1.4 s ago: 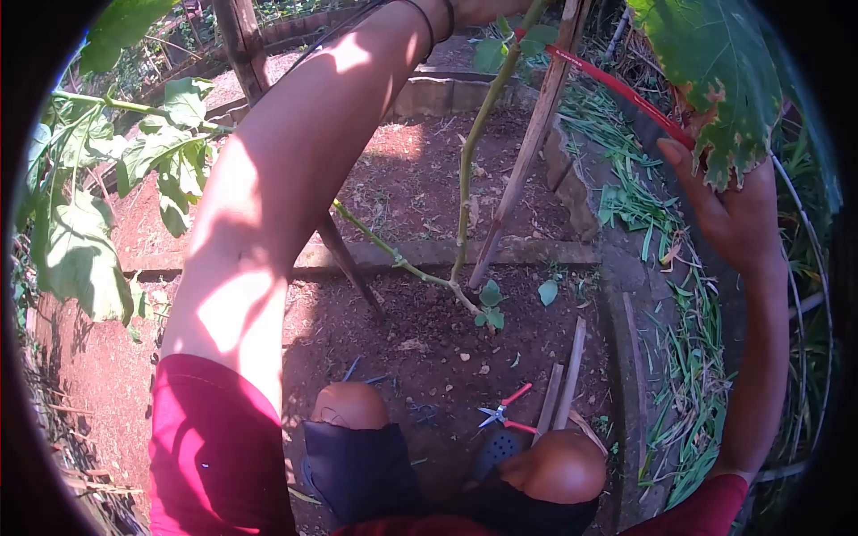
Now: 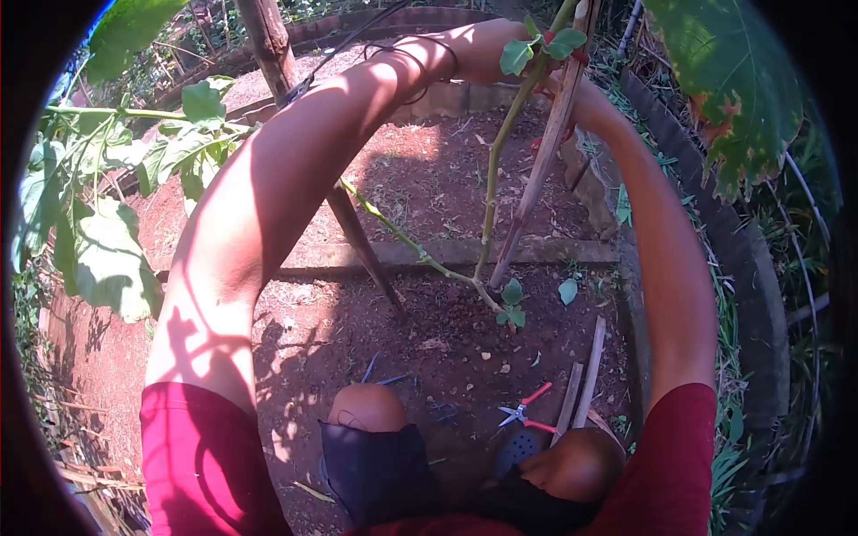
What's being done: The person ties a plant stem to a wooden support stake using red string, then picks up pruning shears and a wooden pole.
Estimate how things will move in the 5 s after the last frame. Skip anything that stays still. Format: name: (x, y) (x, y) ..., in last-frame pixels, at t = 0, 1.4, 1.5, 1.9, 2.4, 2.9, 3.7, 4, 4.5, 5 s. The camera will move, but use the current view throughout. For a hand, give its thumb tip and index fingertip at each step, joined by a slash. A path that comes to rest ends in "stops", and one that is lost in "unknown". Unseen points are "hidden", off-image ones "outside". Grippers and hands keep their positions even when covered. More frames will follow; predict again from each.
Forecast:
red strap with metal clip: (563, 64) (367, 157) (373, 148) (420, 92) (416, 100) (413, 102) (408, 112) (410, 116) (415, 133) (420, 133)
left hand: (533, 72)/(539, 62) (316, 234)/(338, 237) (290, 229)/(315, 228) (336, 176)/(346, 175) (337, 179)/(345, 176) (327, 181)/(335, 178) (324, 189)/(335, 185) (336, 189)/(346, 188) (334, 185)/(337, 184) (324, 193)/(334, 198)
right hand: (533, 72)/(538, 92) (385, 112)/(382, 146) (379, 107)/(379, 140) (378, 106)/(383, 131) (360, 117)/(360, 137) (348, 129)/(347, 149) (350, 136)/(346, 162) (351, 146)/(354, 168) (362, 204)/(358, 194) (354, 197)/(354, 198)

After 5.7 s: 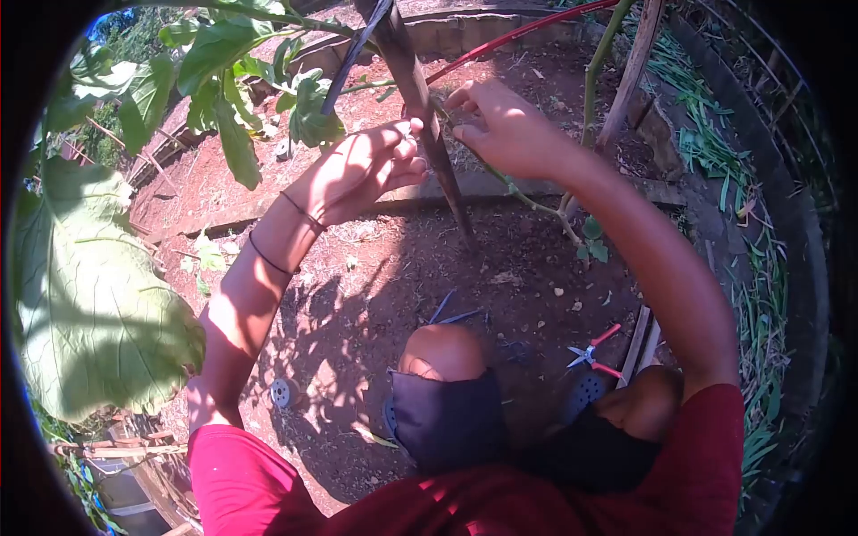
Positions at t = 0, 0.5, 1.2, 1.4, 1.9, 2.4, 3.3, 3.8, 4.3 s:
red strap with metal clip: (503, 40) (474, 53) (473, 64) (472, 70) (463, 67) (461, 63) (479, 51) (481, 50) (475, 54)
left hand: (378, 138)/(421, 129) (393, 139)/(427, 119) (411, 135)/(429, 113) (408, 131)/(430, 112) (405, 126)/(431, 110) (406, 126)/(431, 108) (410, 115)/(439, 104) (414, 118)/(441, 106) (409, 133)/(421, 107)
right hand: (458, 119)/(458, 95) (488, 59)/(488, 42) (502, 62)/(491, 51) (501, 68)/(494, 58) (483, 63)/(481, 55) (480, 68)/(476, 53) (437, 127)/(452, 112) (443, 123)/(456, 111) (446, 121)/(456, 104)

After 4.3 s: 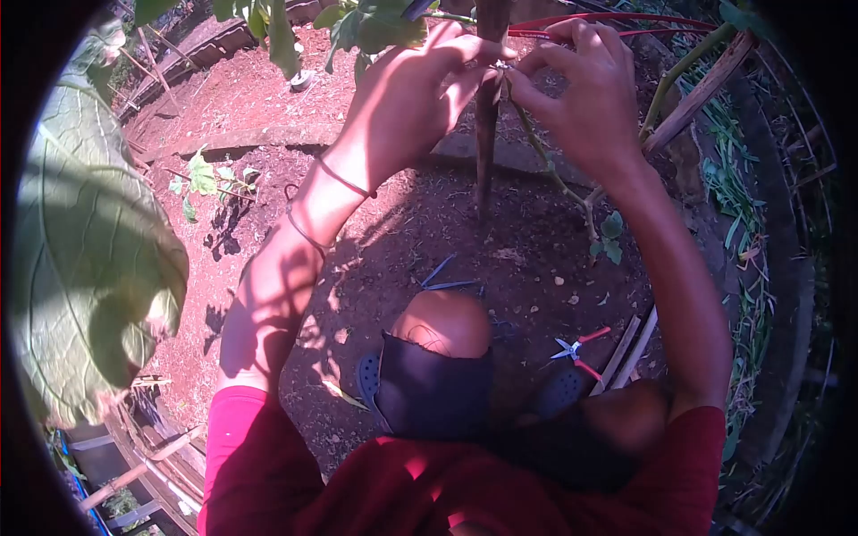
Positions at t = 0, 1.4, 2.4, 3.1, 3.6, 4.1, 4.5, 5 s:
red strap with metal clip: (576, 19) hidden hidden (641, 38) (636, 28) (636, 35) (637, 35) (561, 19)
left hand: (481, 75)/(503, 51) (511, 68)/(506, 63) (524, 71)/(524, 50) (507, 75)/(501, 57) (509, 79)/(499, 59) (510, 68)/(481, 50) (514, 74)/(484, 46) (484, 63)/(477, 45)
right hand: (521, 76)/(535, 62) (533, 64)/(546, 69) (526, 66)/(546, 69) (530, 72)/(550, 75) (528, 69)/(550, 74) (530, 70)/(550, 73) (536, 72)/(552, 74) (532, 76)/(533, 64)

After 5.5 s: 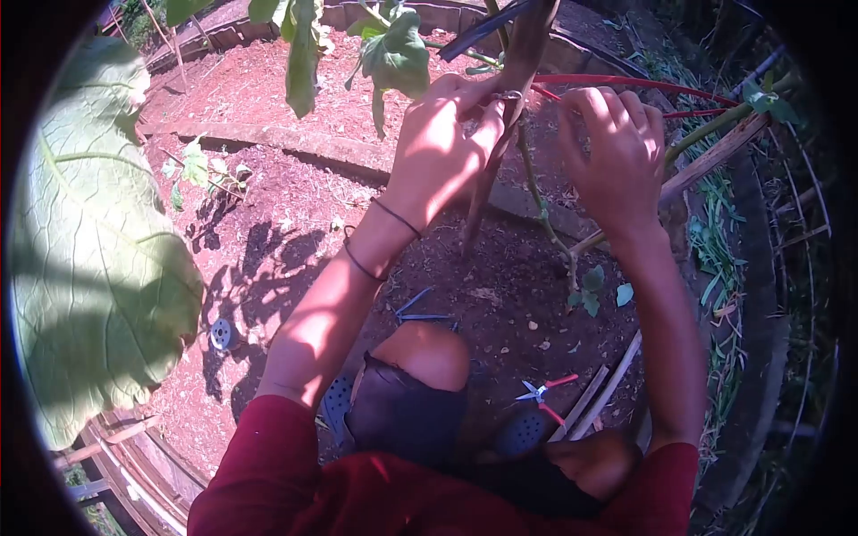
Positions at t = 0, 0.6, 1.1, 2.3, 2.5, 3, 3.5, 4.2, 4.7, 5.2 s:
left hand: (494, 109)/(497, 91) (496, 102)/(494, 90) (467, 95)/(484, 88) (469, 91)/(482, 84) (470, 91)/(483, 84) (468, 90)/(483, 83) (474, 90)/(488, 83) (484, 91)/(495, 87) (512, 88)/(509, 80) (523, 94)/(520, 94)
right hand: (565, 117)/(572, 103) (570, 114)/(577, 79) (564, 110)/(571, 96) (545, 132)/(558, 123) (546, 137)/(559, 128) (540, 149)/(554, 140) (539, 156)/(551, 146) (541, 158)/(552, 147) (545, 99)/(551, 88) (529, 85)/(535, 74)

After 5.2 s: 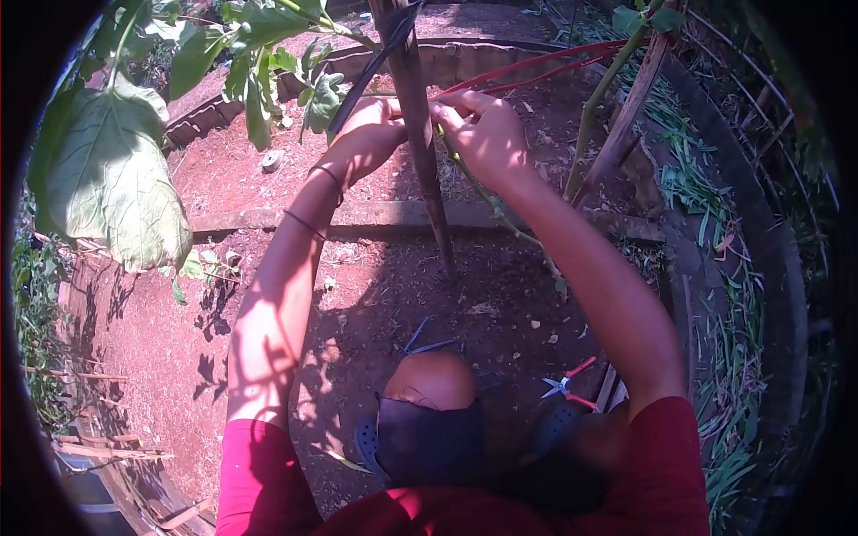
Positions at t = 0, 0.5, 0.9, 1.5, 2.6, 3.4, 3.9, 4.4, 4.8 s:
red strap with metal clip: (516, 70) (509, 79) (495, 90) (510, 83) (537, 72) stops
leafy green plant stem: (445, 137) (445, 137) (445, 137) (445, 137) (445, 137) (456, 94) (463, 95) (474, 85) (474, 87)
left hand: (431, 122)/(432, 122) (409, 130)/(415, 124) (398, 167)/(409, 163) (467, 127)/(507, 139) (503, 135)/(502, 126) (495, 143)/(496, 133) (491, 141)/(493, 131) (475, 149)/(475, 144) (471, 157)/(467, 158)
right hand: (432, 113)/(437, 100) (475, 105)/(465, 113) (478, 136)/(472, 142) (526, 120)/(513, 129) (550, 110)/(530, 119) (482, 117)/(469, 108) (469, 122)/(458, 124) (470, 105)/(465, 113) (470, 108)/(467, 115)

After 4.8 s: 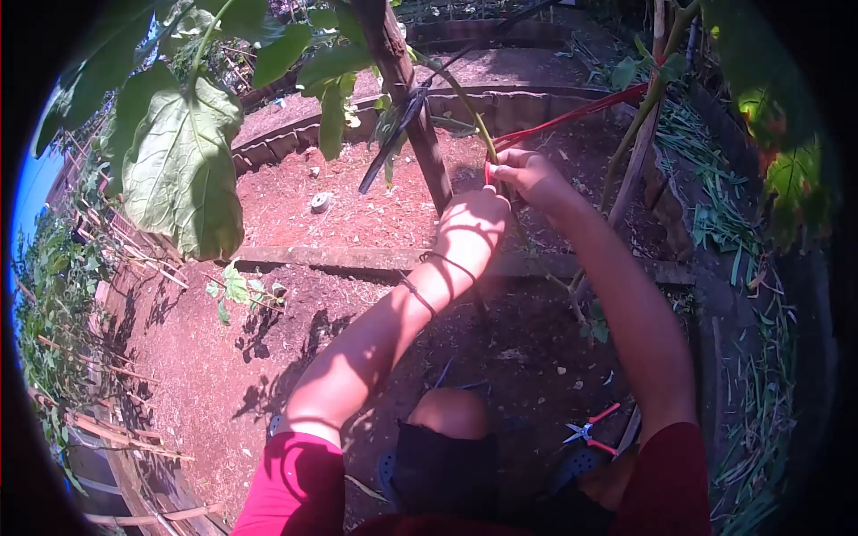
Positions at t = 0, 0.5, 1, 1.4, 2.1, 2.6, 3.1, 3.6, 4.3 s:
red strap with metal clip: (543, 127) (548, 128) (547, 127) (558, 120) (552, 116) (540, 119) (513, 126) (502, 134) (503, 145)
leafy green plant stem: (491, 147) (497, 151) (497, 151) (515, 137) (516, 128) (509, 123) (483, 119) (476, 129) (480, 135)
left hand: (490, 212)/(487, 213) (483, 227)/(484, 225) (508, 231)/(505, 222) (539, 212)/(532, 201) (530, 184)/(535, 179) (562, 176)/(563, 169) (538, 188)/(538, 184) (542, 189)/(540, 182) (547, 190)/(547, 175)
right hand: (489, 167)/(486, 174) (495, 172)/(493, 172) (497, 172)/(492, 173) (511, 157)/(504, 155) (520, 163)/(512, 157) (519, 170)/(511, 158) (508, 66)/(506, 53) (419, 52)/(434, 33) (412, 51)/(421, 32)

